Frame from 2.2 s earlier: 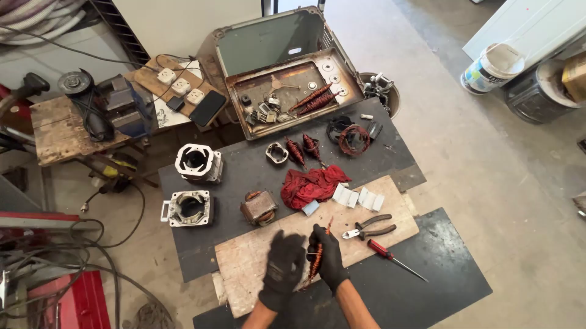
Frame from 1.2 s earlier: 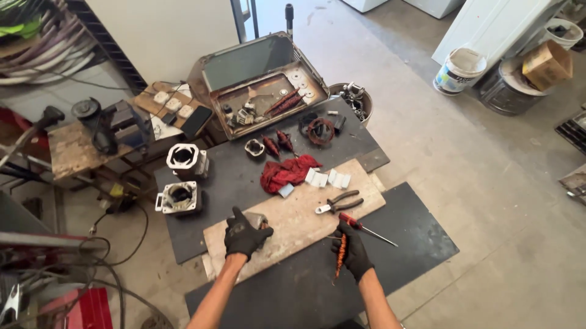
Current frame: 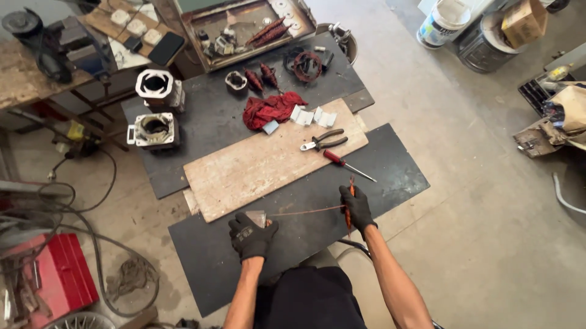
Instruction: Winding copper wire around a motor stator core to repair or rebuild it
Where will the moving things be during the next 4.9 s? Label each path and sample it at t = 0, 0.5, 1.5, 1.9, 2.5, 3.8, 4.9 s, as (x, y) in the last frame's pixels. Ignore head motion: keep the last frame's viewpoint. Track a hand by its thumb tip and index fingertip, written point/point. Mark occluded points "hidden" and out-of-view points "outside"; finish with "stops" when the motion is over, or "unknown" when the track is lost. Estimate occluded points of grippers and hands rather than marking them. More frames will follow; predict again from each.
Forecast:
spindle of bright copper wire: (349, 210) (324, 188) (318, 195) stops
left hand: (275, 219)/(239, 214) (231, 226)/(235, 223) (240, 234)/(240, 241) (240, 236)/(239, 240) (246, 231)/(246, 228) (240, 226)/(236, 229) (249, 237)/(250, 228)
right hand: (338, 185)/(342, 193) (319, 183)/(323, 174) (273, 213)/(271, 209) (274, 212)/(271, 209) (276, 213)/(270, 212) (266, 217)/(264, 210) (269, 225)/(271, 217)

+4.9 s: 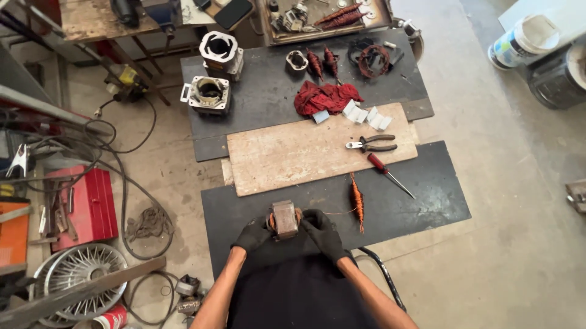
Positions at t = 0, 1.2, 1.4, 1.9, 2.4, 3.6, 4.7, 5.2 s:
left hand: (279, 226)/(279, 217) (278, 225)/(279, 214) (272, 229)/(274, 215) (261, 219)/(262, 217) (273, 229)/(271, 217) (273, 220)/(268, 213) (276, 229)/(276, 215) (260, 215)/(261, 213)
right hand: (300, 218)/(303, 211) (301, 212)/(301, 205) (296, 211)/(294, 205) (292, 219)/(284, 213) (306, 212)/(302, 207) (288, 217)/(285, 213) (300, 213)/(302, 206) (302, 211)/(304, 206)

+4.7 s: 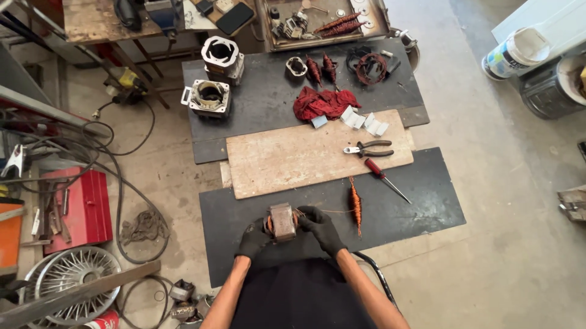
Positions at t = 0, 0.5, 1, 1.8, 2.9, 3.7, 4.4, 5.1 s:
left hand: (273, 233)/(273, 219) (256, 218)/(257, 217) (257, 215)/(259, 215) (274, 228)/(268, 219) (256, 215)/(258, 214) (277, 230)/(276, 221) (254, 223)/(257, 218) (267, 224)/(263, 220)
right hand: (297, 217)/(299, 209) (299, 214)/(300, 209) (287, 220)/(285, 213) (297, 216)/(297, 211) (284, 218)/(281, 213) (305, 216)/(300, 210) (295, 216)/(295, 211) (289, 218)/(286, 214)

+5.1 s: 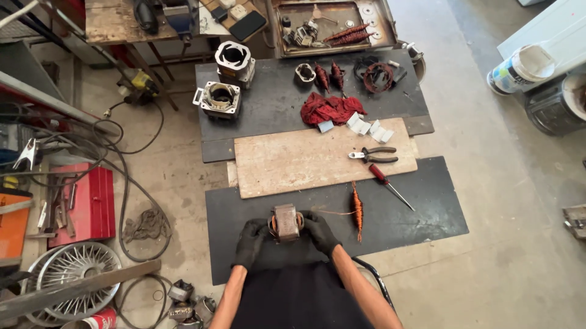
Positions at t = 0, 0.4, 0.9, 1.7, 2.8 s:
motor stator core with copper windings: (286, 222) (285, 222) (284, 224) (285, 223) (280, 160)
spindle of bright copper wire: (357, 210) (357, 210) (357, 210) (367, 203) (360, 206)
left hand: (272, 223)/(268, 220) (270, 240)/(271, 228) (268, 235)/(268, 225) (260, 225)/(265, 220) (289, 133)/(286, 149)
right hand: (294, 218)/(291, 214) (304, 220)/(297, 217) (298, 219)/(295, 215) (359, 214)/(354, 209) (353, 208)/(366, 202)

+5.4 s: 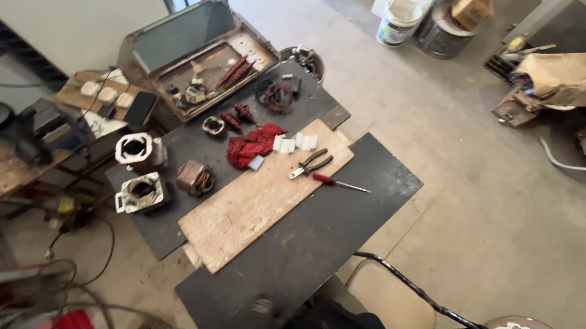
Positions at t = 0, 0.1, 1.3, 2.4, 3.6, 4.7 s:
spindle of bright copper wire: hidden hidden (295, 265) (275, 274) (313, 272) (295, 271)
left hand: (250, 305)/(251, 291) (234, 313)/(232, 297) (284, 286)/(290, 274) (261, 279)/(269, 262) (303, 284)/(300, 296) (288, 279)/(293, 266)

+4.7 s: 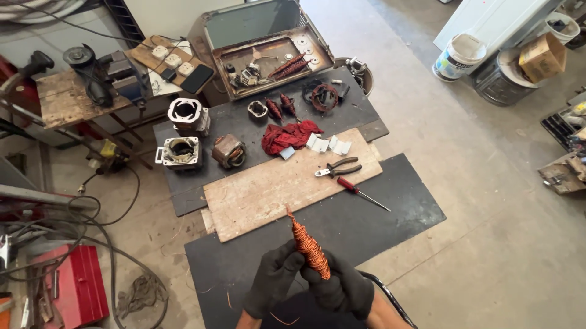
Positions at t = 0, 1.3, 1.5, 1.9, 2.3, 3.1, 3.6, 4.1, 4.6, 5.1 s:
spindle of bright copper wire: (310, 249) (293, 254) (279, 236) (285, 247) (277, 243) (296, 249) (294, 250) (283, 239) (285, 239) (284, 244)
left hand: (302, 254)/(308, 246) (285, 258)/(293, 255) (276, 242)/(284, 241) (279, 253)/(286, 246) (278, 248)/(285, 240) (294, 258)/(301, 252) (292, 259)/(300, 252) (287, 248)/(292, 232) (294, 250)/(299, 251) (289, 252)/(294, 249)
right hand: (313, 251)/(316, 276) (306, 249)/(287, 277) (290, 247)/(287, 239) (295, 244)/(287, 270) (288, 253)/(285, 259) (305, 247)/(303, 276) (300, 246)/(304, 273) (295, 249)/(296, 262) (303, 250)/(300, 258) (297, 253)/(297, 261)

